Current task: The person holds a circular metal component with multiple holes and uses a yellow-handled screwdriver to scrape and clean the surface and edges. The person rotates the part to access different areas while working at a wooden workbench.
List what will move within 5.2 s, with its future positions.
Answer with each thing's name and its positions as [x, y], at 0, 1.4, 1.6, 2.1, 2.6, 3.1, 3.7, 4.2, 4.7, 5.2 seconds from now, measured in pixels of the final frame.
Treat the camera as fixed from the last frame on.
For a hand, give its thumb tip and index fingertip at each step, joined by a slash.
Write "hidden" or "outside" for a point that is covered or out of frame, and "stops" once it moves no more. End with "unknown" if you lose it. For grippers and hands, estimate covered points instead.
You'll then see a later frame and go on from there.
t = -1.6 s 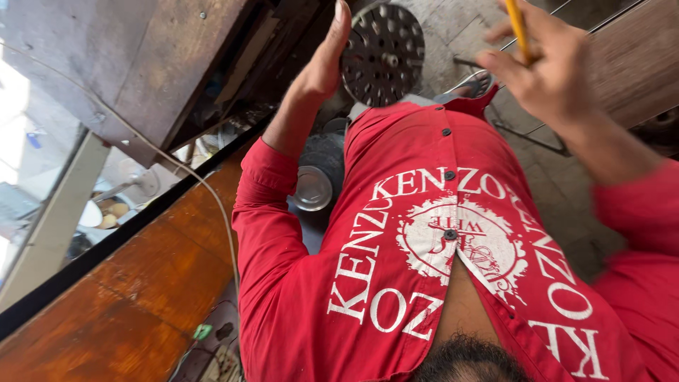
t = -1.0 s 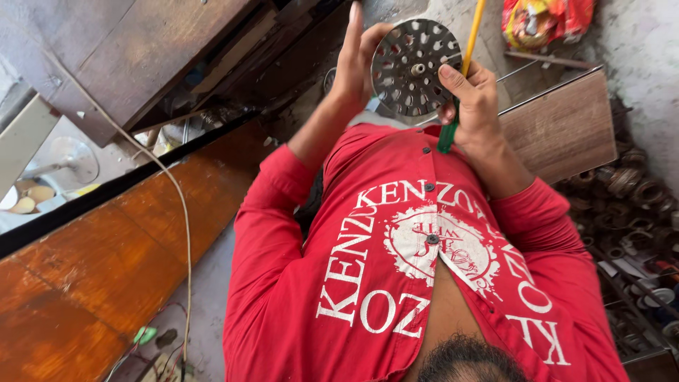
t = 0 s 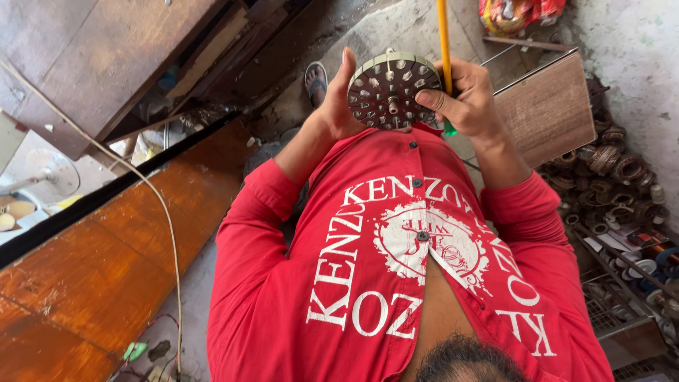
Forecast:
round slotted metal stator with shaft: [394, 91] [329, 43] [325, 42] [308, 32] [295, 25] [313, 24] [317, 39] [328, 41] [342, 45] [331, 30]
yellow screwdriver with green end: [445, 48] [418, 113] [416, 115] [417, 118] [415, 109] [415, 101] [411, 129] [423, 132] [430, 116] [445, 102]
left hand: [342, 46]/[407, 69] [296, 7]/[343, 13] [293, 13]/[337, 15] [275, 24]/outside [270, 11]/[275, 5] [338, 11]/outside [331, 40]/[317, 5] [302, 12]/[304, 11] [307, 22]/[317, 15] [320, 15]/[351, 7]
right hand: [419, 94]/[422, 85] [452, 147]/[440, 117] [452, 153]/[438, 117] [458, 158]/[440, 126] [455, 149]/[437, 112] [447, 130]/[433, 101] [450, 169]/[432, 136] [463, 173]/[446, 141] [464, 150]/[448, 119] [465, 131]/[464, 105]

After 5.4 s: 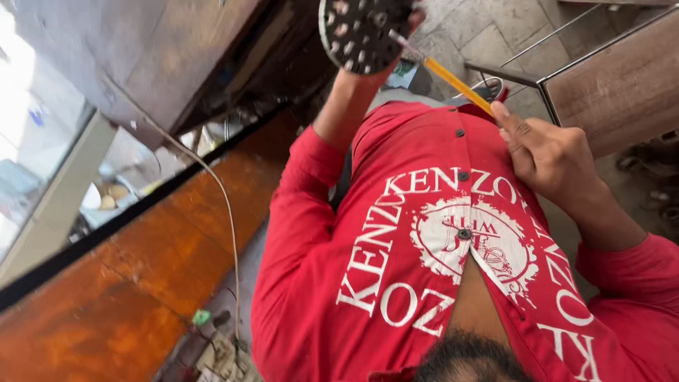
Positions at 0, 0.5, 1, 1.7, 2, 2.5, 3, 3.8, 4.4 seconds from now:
round slotted metal stator with shaft: [367, 27] [379, 26] [364, 26] [342, 21] [354, 22] [372, 19] [384, 26] [404, 38] [397, 50]
yellow screwdriver with green end: [480, 102] [470, 120] [473, 132] [458, 121] [460, 128] [478, 114] [490, 99] [489, 114] [514, 88]
left hand: [369, 2]/outside outside/[396, 3] [341, 14]/outside outside outside [341, 3]/outside unknown
right hand: [508, 137]/[499, 108] [503, 157]/[487, 120] [513, 170]/[487, 133] [494, 165]/[481, 127] [503, 174]/[485, 132] [519, 152]/[495, 115] [531, 133]/[510, 106] [515, 148]/[505, 112] [568, 127]/[536, 98]

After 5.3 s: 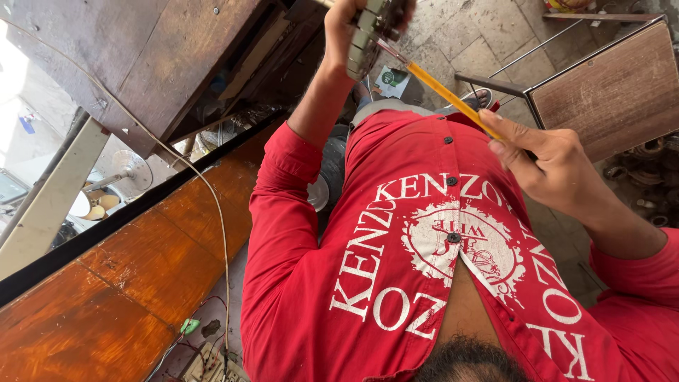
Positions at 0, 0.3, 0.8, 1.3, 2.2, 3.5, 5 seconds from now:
round slotted metal stator with shaft: [373, 30] [372, 27] [377, 22] [365, 18] [376, 26] [405, 68] [397, 52]
yellow screwdriver with green end: [469, 112] [467, 120] [472, 103] [478, 92] [501, 83] [486, 108] [526, 98]
left hand: outside/[397, 6] [355, 2]/[356, 5] outside/[355, 4] outside outside [392, 28]/[447, 15] [377, 39]/outside
right hand: [496, 147]/[486, 114] [505, 161]/[487, 125] [494, 141]/[487, 108] [503, 128]/[501, 94] [515, 128]/[521, 97] [515, 131]/[501, 109] [550, 122]/[539, 102]

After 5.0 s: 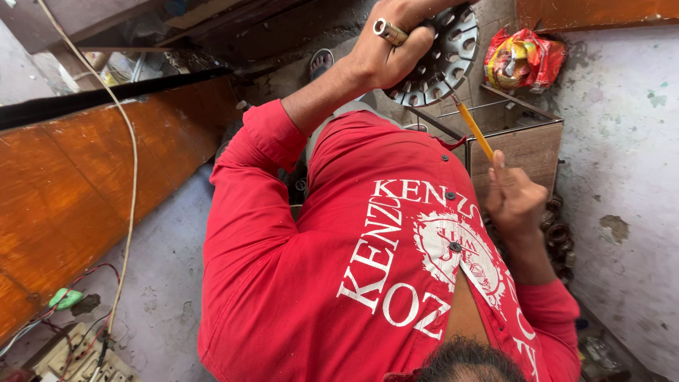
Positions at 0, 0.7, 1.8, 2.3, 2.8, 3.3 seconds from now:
round slotted metal stator with shaft: [430, 55] [421, 50] [396, 78] [396, 89] [371, 69] [399, 45]
yellow screwdriver with green end: [484, 144] [485, 137] [519, 127] [516, 107] [504, 160] [533, 133]
left hand: [418, 34]/outside [409, 27]/[448, 1] [404, 54]/[434, 72] [404, 72]/[420, 98] [383, 41]/[408, 64] [415, 19]/[448, 23]
right hand: [491, 169]/[496, 150] [490, 164]/[496, 143] [562, 162]/[539, 132] [566, 140]/[542, 116] [554, 184]/[536, 160] [496, 148]/[522, 125]

